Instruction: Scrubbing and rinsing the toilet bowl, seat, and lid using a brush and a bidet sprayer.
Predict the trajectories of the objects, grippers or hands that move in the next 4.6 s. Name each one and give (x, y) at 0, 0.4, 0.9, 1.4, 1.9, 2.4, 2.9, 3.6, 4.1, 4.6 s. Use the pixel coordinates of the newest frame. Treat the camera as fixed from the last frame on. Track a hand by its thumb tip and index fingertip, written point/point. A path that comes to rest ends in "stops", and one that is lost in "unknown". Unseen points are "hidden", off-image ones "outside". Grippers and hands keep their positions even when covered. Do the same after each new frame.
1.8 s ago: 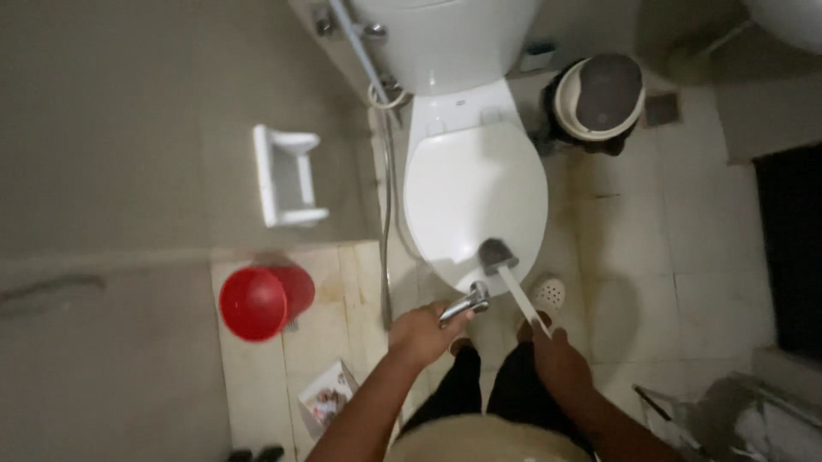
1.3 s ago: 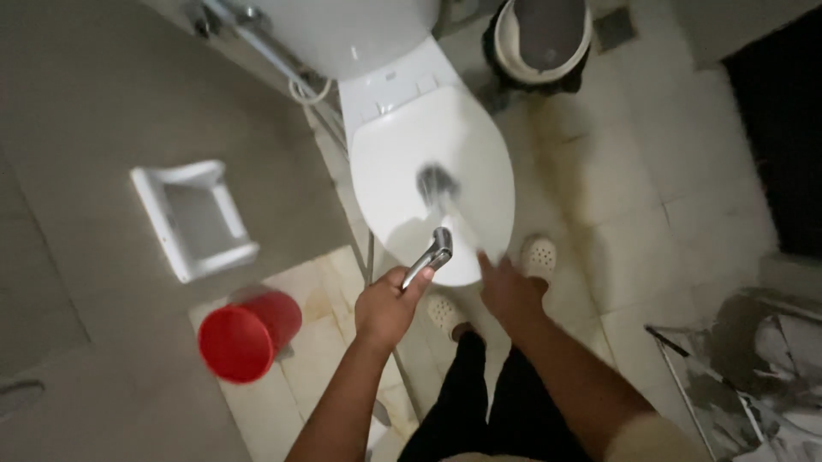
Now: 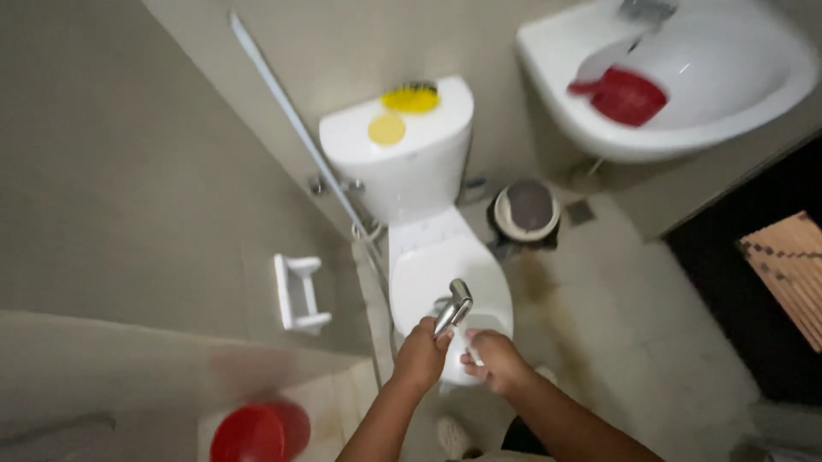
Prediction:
white toilet brush with grey head: (462, 335) (466, 274) (499, 224) (515, 170) (559, 151) (551, 136) (553, 115) (553, 113) (556, 126) (509, 158)
chrome bidet sprayer: (455, 307) (475, 282) (521, 230) (542, 189) (542, 184) (536, 178) (545, 165) (549, 161) (555, 175) (515, 220)
left hand: (448, 333)/(439, 330) (477, 300)/(457, 304) (526, 249)/(508, 255) (555, 214)/(527, 213) (557, 216)/(544, 216) (554, 203)/(544, 201) (563, 184)/(553, 183) (573, 176)/(562, 176) (578, 192)/(564, 191) (544, 232)/(529, 231)
right hand: (473, 338)/(467, 336) (473, 298)/(467, 296) (506, 258)/(505, 254) (530, 206)/(523, 206) (552, 209)/(548, 205) (601, 133)/(597, 128) (643, 92)/(641, 96) (641, 89)/(637, 101) (638, 106)/(631, 110) (618, 93)/(614, 101)

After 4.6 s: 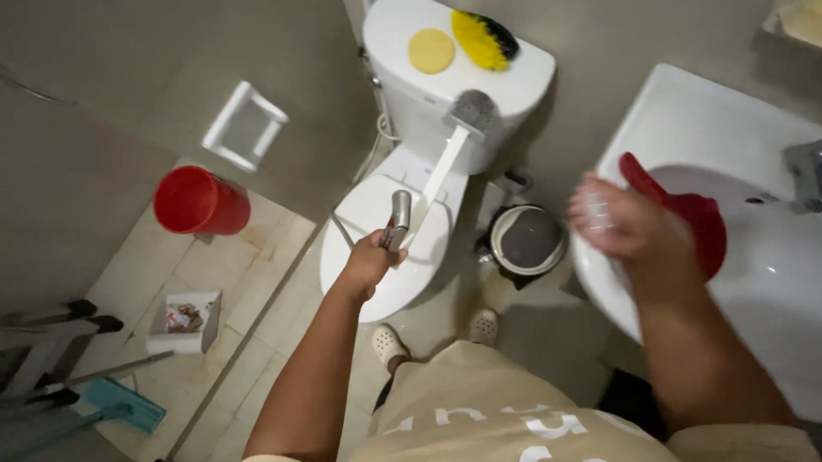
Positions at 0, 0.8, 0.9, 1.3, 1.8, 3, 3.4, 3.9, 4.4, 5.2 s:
white toilet brush with grey head: (446, 162) (354, 166) (367, 178) (378, 276) (377, 226) (334, 256) (332, 323) (323, 309) (300, 336) (287, 285)
chrome bidet sprayer: (397, 221) (323, 254) (315, 256) (295, 285) (304, 294) (242, 305) (245, 300) (236, 316) (209, 317) (174, 292)
left hand: (406, 252)/(403, 240) (323, 284)/(323, 262) (311, 286)/(306, 262) (295, 305)/(283, 297) (297, 308)/(295, 305) (233, 312)/(243, 302) (227, 313)/(238, 305) (220, 323)/(232, 309) (193, 332)/(208, 307) (156, 301)/(172, 283)
right hand: (596, 191)/(586, 195) (342, 233)/(342, 229) (352, 235)/(351, 229) (389, 320)/(394, 292) (379, 259)/(390, 254) (324, 294)/(338, 279) (318, 360)/(333, 354) (304, 344)/(330, 325) (276, 377)/(304, 359) (264, 326)/(282, 321)

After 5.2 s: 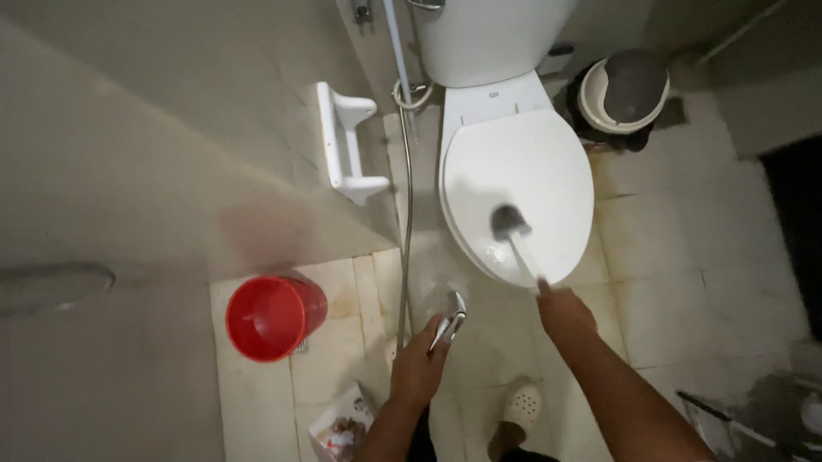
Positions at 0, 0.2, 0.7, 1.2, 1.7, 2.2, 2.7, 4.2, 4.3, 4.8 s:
white toilet brush with grey head: (520, 250) (509, 235) (497, 233) (513, 226) (521, 239) (495, 176) (504, 150) (580, 254) (588, 263) (572, 191)
chrome bidet sprayer: (451, 322) (441, 319) (445, 292) (460, 235) (449, 212) (452, 191) (453, 201) (509, 235) (516, 240) (511, 246)
left hand: (445, 343)/(437, 317) (434, 339)/(431, 315) (433, 301)/(431, 289) (447, 242)/(449, 248) (441, 220)/(444, 224) (450, 205)/(448, 196) (450, 214)/(450, 201) (510, 246)/(500, 248) (512, 247)/(502, 251) (509, 253)/(500, 246)
right hand: (540, 301)/(544, 288) (523, 278)/(535, 294) (518, 279)/(521, 264) (536, 255)/(525, 229) (535, 235)/(514, 206) (530, 225)/(521, 195) (531, 201)/(528, 174) (608, 327)/(610, 298) (624, 341)/(620, 309) (592, 230)/(592, 225)

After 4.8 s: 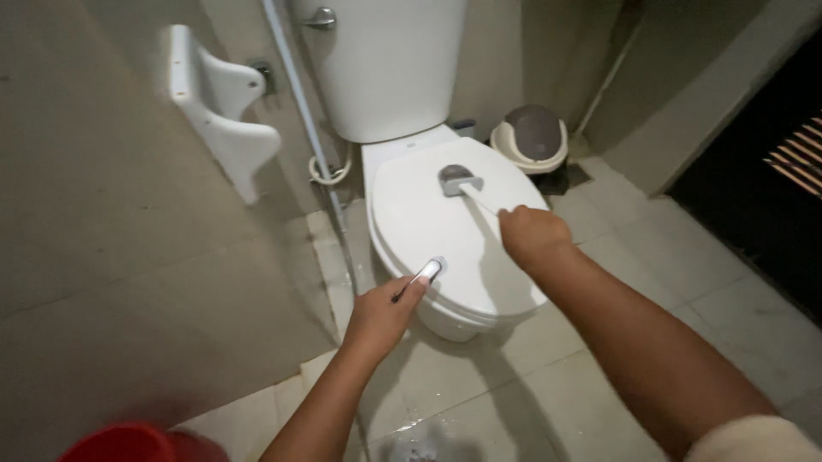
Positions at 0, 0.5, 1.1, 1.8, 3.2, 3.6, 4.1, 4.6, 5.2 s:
white toilet brush with grey head: (477, 198) (461, 247) (450, 289) (547, 305) (369, 280) (405, 308) (443, 327) (460, 301) (542, 244)
chrome bidet sprayer: (425, 275) (396, 262) (355, 258) (397, 250) (338, 257) (336, 273) (363, 300) (411, 273) (476, 272)
left hand: (421, 280)/(415, 284) (391, 268)/(387, 282) (349, 268)/(356, 282) (395, 253)/(396, 270) (326, 260)/(337, 277) (334, 280)/(330, 277) (362, 314)/(359, 300) (414, 288)/(407, 274) (481, 281)/(468, 270)
right hand: (516, 234)/(516, 231) (507, 293)/(508, 289) (483, 311)/(479, 300) (637, 375)/(625, 348) (382, 333)/(386, 291) (420, 380)/(422, 342) (463, 395)/(463, 359) (491, 328)/(486, 312) (587, 288)/(584, 268)

